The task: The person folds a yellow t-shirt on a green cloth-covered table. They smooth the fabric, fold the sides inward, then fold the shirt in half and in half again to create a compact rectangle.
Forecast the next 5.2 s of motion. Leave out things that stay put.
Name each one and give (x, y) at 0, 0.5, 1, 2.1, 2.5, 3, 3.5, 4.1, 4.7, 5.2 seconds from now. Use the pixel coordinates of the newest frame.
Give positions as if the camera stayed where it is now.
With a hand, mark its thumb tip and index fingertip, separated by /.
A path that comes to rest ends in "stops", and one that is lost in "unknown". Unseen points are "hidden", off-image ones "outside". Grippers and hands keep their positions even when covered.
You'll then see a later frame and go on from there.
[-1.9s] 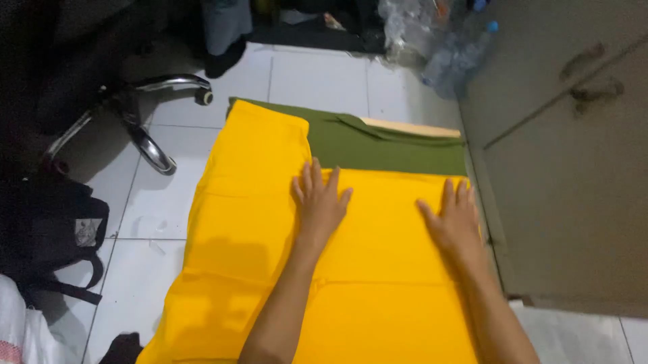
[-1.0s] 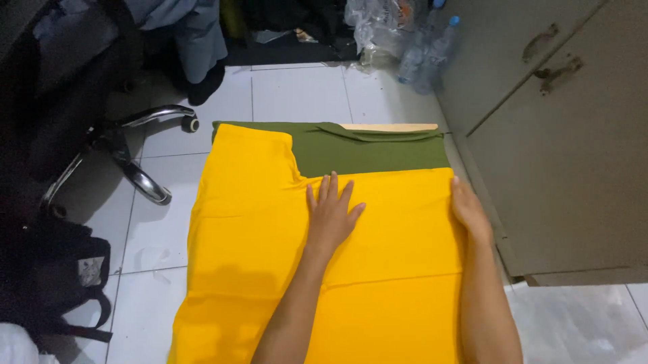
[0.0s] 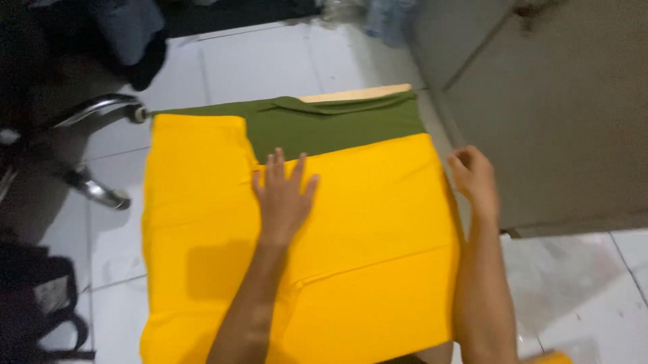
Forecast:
yellow t-shirt: (299, 248) (310, 250) (295, 258) (287, 235) (247, 232) (219, 250) (220, 242) (236, 241) (233, 248) outside
left hand: (316, 178)/(302, 158) (288, 167)/(282, 167) (269, 173)/(282, 159) (140, 168)/(137, 178) (155, 189)/(152, 195) (146, 202)/(149, 210) (140, 214)/(147, 215) (129, 212)/(139, 212) (142, 191)/(136, 188) (46, 340)/outside
right hand: (451, 158)/(455, 156) (441, 158)/(442, 155) (422, 138)/(425, 138) (226, 152)/(234, 127) (221, 131)/(226, 122) (144, 162)/(154, 130) (156, 199)/(150, 185) (181, 125)/(187, 115) (271, 214)/(256, 195) (421, 306)/(426, 283)

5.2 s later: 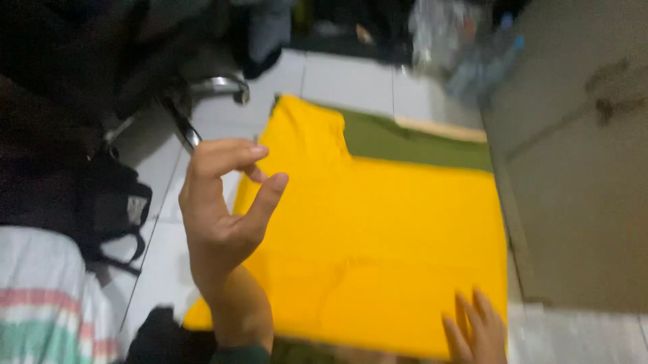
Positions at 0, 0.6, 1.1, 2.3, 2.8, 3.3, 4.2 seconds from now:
yellow t-shirt: (359, 238) (384, 258) (393, 252) (385, 248) (385, 243) (396, 267) (390, 299)
left hand: (277, 173)/(259, 156) (332, 294)/(319, 256) (330, 274)/(322, 247) (343, 194)/(358, 180) (333, 173)/(335, 166) (250, 216)/(267, 209) (220, 338)/(221, 326)
right hand: (447, 326)/(459, 302) (393, 314)/(402, 280) (467, 293)/(477, 273) (455, 217)/(456, 194) (447, 198)/(456, 195) (528, 264)/(524, 251) (553, 345)/(553, 335)

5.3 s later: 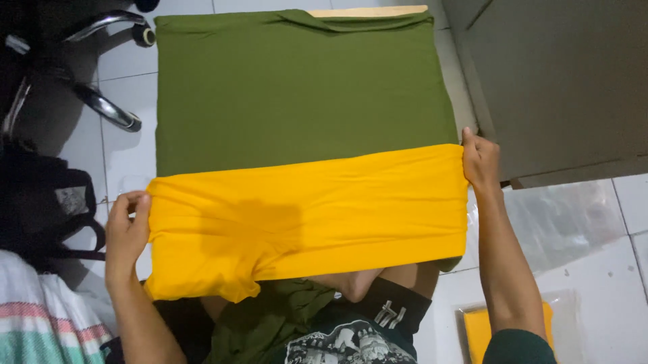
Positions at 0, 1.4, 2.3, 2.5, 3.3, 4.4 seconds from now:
yellow t-shirt: (309, 217) (243, 227) (229, 219) (225, 220) (252, 228) (281, 232)
left hand: (145, 199)/(146, 197) (111, 202)/(103, 191) (85, 199)/(91, 185) (52, 196)/(87, 187) (104, 189)/(99, 187) (96, 188)/(100, 187)
right hand: (466, 131)/(469, 160) (128, 227)/(107, 220) (131, 238)/(116, 225) (130, 237)/(119, 228) (118, 278)/(101, 249) (223, 335)/(217, 312)

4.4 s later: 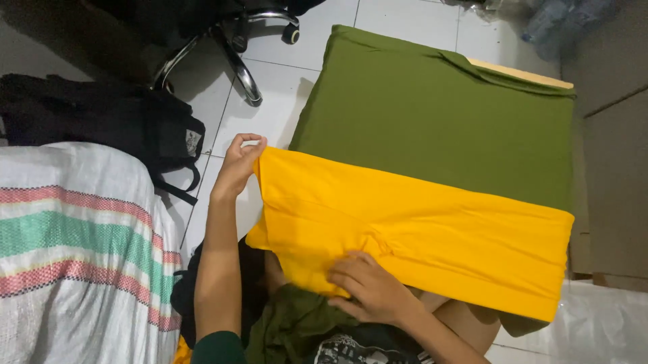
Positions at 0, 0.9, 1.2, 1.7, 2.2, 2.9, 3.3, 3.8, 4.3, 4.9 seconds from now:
yellow t-shirt: (405, 233) (401, 231) (412, 230) (412, 230) (409, 232) (418, 227) stops
left hand: (265, 139)/(261, 140) (254, 152)/(253, 146) (388, 247)/(386, 223) (393, 259)/(398, 252) (407, 257)/(392, 254) (451, 250)/(445, 195) (425, 220)/(421, 190) (320, 165)/(304, 140) (390, 207)/(393, 183) (391, 209)/(391, 186)
right hand: (328, 302)/(327, 279) (540, 284)/(562, 269) (486, 285)/(501, 257) (564, 295)/(568, 278) (584, 308)/(585, 302) (552, 227)/(574, 216) (443, 233)/(459, 205) (562, 226)/(581, 216) (398, 226)/(402, 195) (396, 236)/(404, 207)

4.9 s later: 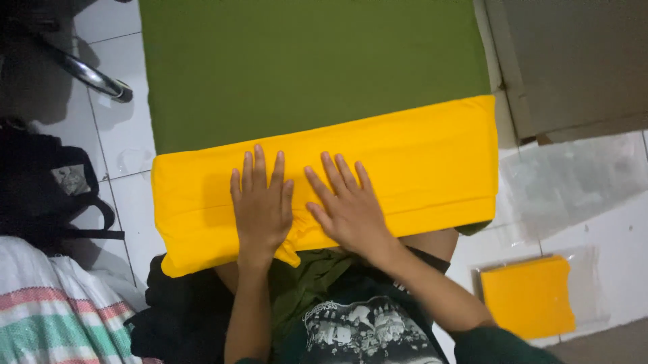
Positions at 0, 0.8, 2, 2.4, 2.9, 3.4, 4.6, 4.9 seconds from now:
yellow t-shirt: (329, 185) (338, 186) (329, 192) (325, 192) (339, 191) (339, 190) (292, 204) (287, 208)
left hand: (289, 182)/(283, 153) (310, 227)/(291, 183) (314, 229)/(285, 178) (322, 176)/(297, 149) (326, 178)/(301, 147) (309, 170)/(297, 147) (202, 254)/(189, 254) (216, 273)/(204, 274)
right hand: (308, 207)/(306, 170) (287, 182)/(282, 153) (470, 112)/(472, 89) (492, 80)/(494, 109) (530, 63)/(522, 101) (464, 124)/(480, 94) (278, 264)/(252, 266) (276, 282)/(260, 277)

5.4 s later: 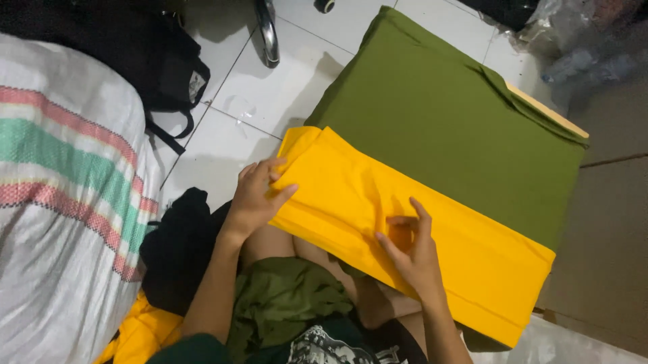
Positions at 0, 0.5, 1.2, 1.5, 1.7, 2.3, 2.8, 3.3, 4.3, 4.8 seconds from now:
yellow t-shirt: (405, 227) (404, 228) (406, 230) (410, 230) (414, 233) (421, 234) (416, 237) (407, 233) (417, 238) (419, 242)
left hand: (298, 186)/(283, 163) (277, 190)/(267, 183) (338, 203)/(330, 156) (357, 214)/(357, 189) (382, 235)/(383, 221) (383, 259)/(388, 238) (335, 179)/(328, 147) (331, 185)/(323, 151) (369, 140)/(354, 149) (348, 138)/(327, 147)
right hand: (378, 234)/(412, 200) (377, 240)/(383, 228) (379, 215)/(384, 186) (423, 228)/(423, 218) (389, 200)/(396, 199) (397, 199)/(404, 188) (340, 198)/(351, 171) (474, 255)/(492, 238) (559, 244)/(555, 252) (565, 251)/(561, 275)

